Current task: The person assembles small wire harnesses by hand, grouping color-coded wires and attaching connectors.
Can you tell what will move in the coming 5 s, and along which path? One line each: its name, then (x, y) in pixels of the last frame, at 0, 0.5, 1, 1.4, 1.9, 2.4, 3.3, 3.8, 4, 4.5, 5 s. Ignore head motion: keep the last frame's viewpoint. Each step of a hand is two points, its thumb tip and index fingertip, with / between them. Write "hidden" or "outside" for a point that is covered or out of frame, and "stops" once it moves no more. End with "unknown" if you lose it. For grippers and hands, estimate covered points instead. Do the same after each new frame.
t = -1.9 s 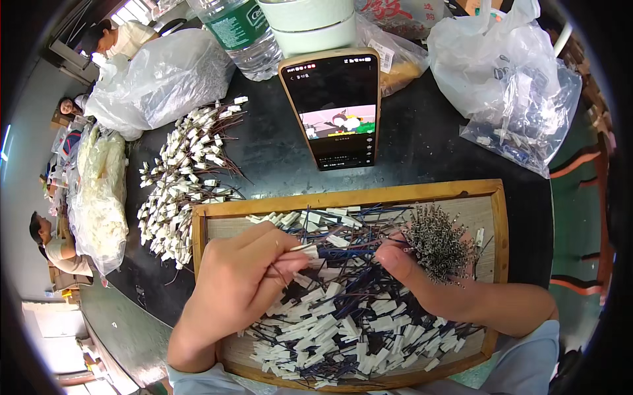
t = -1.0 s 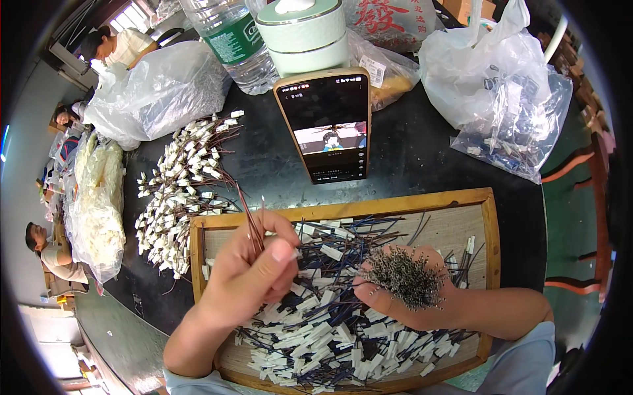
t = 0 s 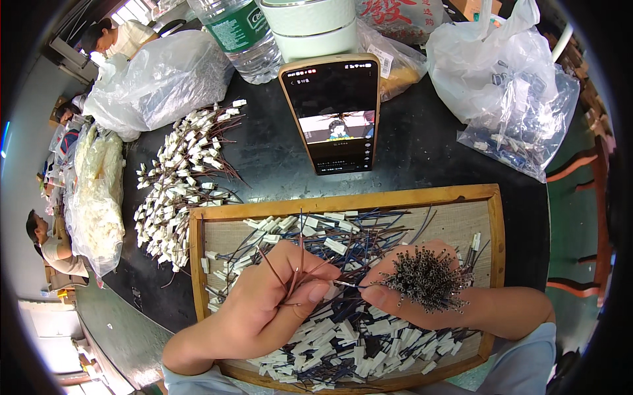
bundle of blue wires with metal terminals: (425, 279) (409, 296) (437, 246) (411, 265) (406, 262) (429, 244) (411, 306) (456, 258) (417, 274) (438, 273) (437, 275)
small bunch of brown wires with white connectors: (293, 286) (306, 311) (249, 250) (239, 210) (243, 207) (266, 221) (329, 301) (270, 238) (250, 231) (289, 274) (295, 280)
white connector with brown and blue wires: (329, 291) (350, 303) (294, 268) hidden hidden hidden hidden hidden hidden hidden hidden
white connector with brown and blue wires: hidden hidden hidden hidden hidden hidden (341, 306) (311, 269) hidden hidden hidden
white connector with brown and blue wires: hidden hidden hidden hidden hidden hidden hidden hidden (274, 217) (323, 281) (331, 289)
left hand: (320, 291)/(324, 273) (334, 317)/(346, 297) (268, 249)/(288, 243) (217, 177)/(236, 187) (225, 176)/(248, 183) (252, 197)/(281, 206) (347, 323)/(336, 285) (292, 243)/(290, 238) (260, 210)/(275, 203) (314, 287)/(326, 264) (324, 290)/(332, 273)
right hand: (365, 302)/(372, 280) (369, 320)/(363, 304) (373, 271)/(374, 258) (359, 301)/(359, 289) (361, 298)/(358, 284) (379, 263)/(371, 253) (375, 331)/(360, 296) (384, 273)/(392, 259) (362, 314)/(359, 290) (375, 288)/(380, 269) (375, 291)/(378, 272)

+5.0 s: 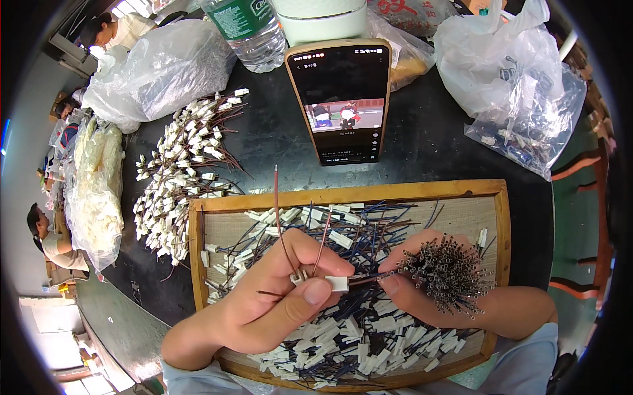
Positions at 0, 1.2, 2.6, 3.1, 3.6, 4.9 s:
bundle of blue wires with metal terminals: (446, 272) (426, 277) (441, 269) (449, 242) (429, 267) (434, 257)
small bunch of brown wires with white connectors: (299, 276) (254, 231) hidden (321, 284) (217, 198) (313, 257)
left hand: (330, 286)/(338, 268) (254, 198)/(274, 198) (325, 293)/(369, 248) (307, 271)/(339, 221) (219, 199)/(261, 210) (357, 281)/(359, 259)
right hand: (382, 287)/(385, 267) (373, 299)/(376, 278) (378, 295)/(391, 255) (385, 266)/(385, 255) (370, 303)/(368, 282) (380, 283)/(368, 252)

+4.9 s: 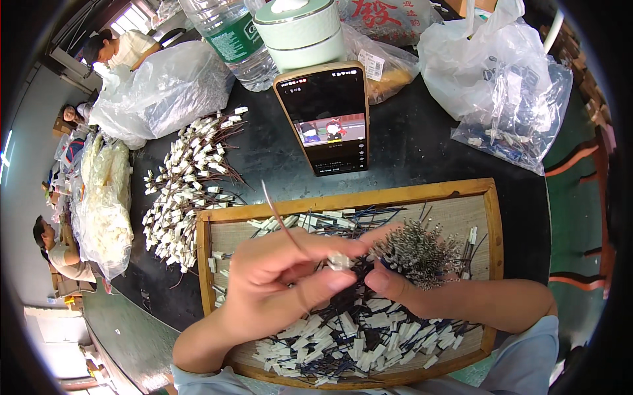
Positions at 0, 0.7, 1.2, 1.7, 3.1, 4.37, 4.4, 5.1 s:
bundle of blue wires with metal terminals: (417, 254) (413, 267) (403, 287) (425, 262) (407, 271) (423, 260) (422, 260) (415, 264)
small bunch of brown wires with white connectors: (305, 255) (280, 275) hidden hidden hidden hidden hidden hidden
white connector with brown and blue wires: (339, 262) (325, 279) (339, 291) (298, 272) hidden hidden hidden hidden
left hand: (344, 275)/(346, 256) (313, 280)/(304, 297) (334, 301)/(310, 305) (278, 267)/(264, 280) (323, 288)/(338, 260) (254, 169)/(257, 161) (260, 173)/(262, 165) (261, 179)/(263, 170)
right hand: (367, 278)/(356, 251) (364, 289)/(363, 273) (364, 306)/(362, 286) (362, 283)/(369, 265) (364, 293)/(362, 281) (370, 273)/(383, 267) stops

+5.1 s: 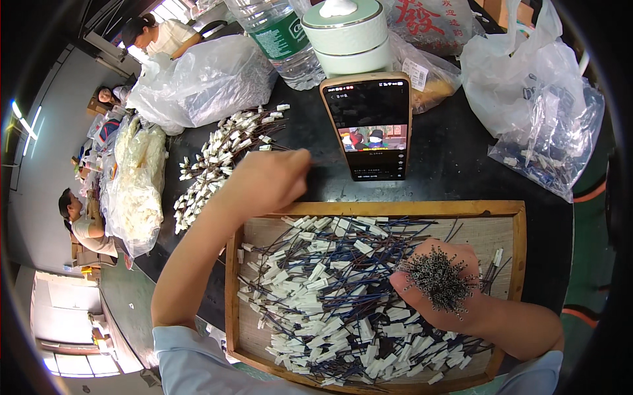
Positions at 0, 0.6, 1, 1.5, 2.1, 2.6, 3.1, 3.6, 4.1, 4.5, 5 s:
bundle of blue wires with metal terminals: (438, 279) (436, 285) (433, 289) (432, 284) (432, 276) (430, 277) (426, 279) stops
handful of brown wires with white connectors: hidden (265, 156) (274, 149) (243, 146) (232, 136) (204, 108) (246, 168) (249, 179) (251, 183) (257, 165) (244, 167)
left hand: (297, 179)/(301, 170) (267, 169)/(263, 144) (276, 156)/(269, 143) (246, 127)/(245, 130) (229, 111)/(239, 118) (199, 71)/(211, 77) (247, 141)/(250, 163) (247, 144)/(252, 164) (257, 168)/(258, 163) (269, 168)/(273, 166) (253, 150)/(258, 145)
right hand: (391, 283)/(404, 277) (389, 287)/(404, 280) (391, 294)/(401, 283) (390, 295)/(395, 281) (389, 287)/(394, 276) (387, 288)/(392, 277) (386, 292)/(391, 278) stops

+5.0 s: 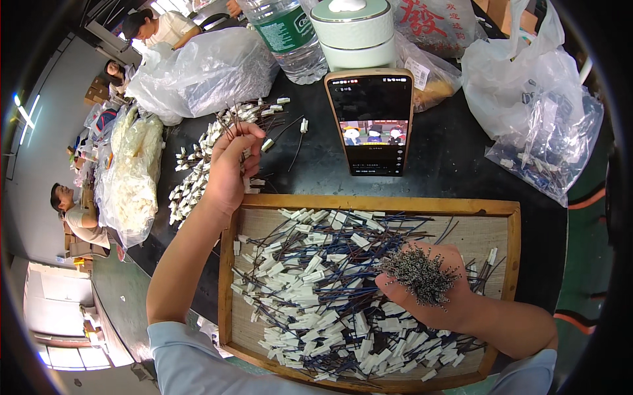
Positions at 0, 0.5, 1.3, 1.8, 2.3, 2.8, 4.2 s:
handful of brown wires with white connectors: (243, 156) (259, 174) (258, 151) (294, 119) (272, 98) (255, 153) (228, 102)
left hand: (254, 139)/(258, 135) (268, 153)/(274, 155) (267, 154)/(274, 157) (293, 122)/(294, 115) (268, 115)/(260, 110) (250, 161)/(247, 154) (226, 87)/(234, 84)

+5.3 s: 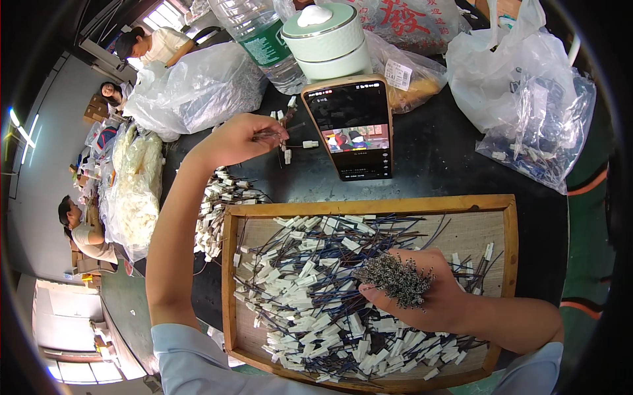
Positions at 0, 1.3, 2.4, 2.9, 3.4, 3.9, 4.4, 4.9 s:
handful of brown wires with white connectors: (272, 131) (277, 130) (239, 173) (229, 181) (197, 176) (200, 180) (196, 186) (220, 188)
left hand: (274, 144)/(282, 140) (280, 138)/(279, 135) (245, 174)/(235, 173) (232, 163)/(235, 174) (195, 154)/(201, 160) (194, 157)/(199, 163) (185, 158)/(197, 171) (214, 159)/(221, 177)

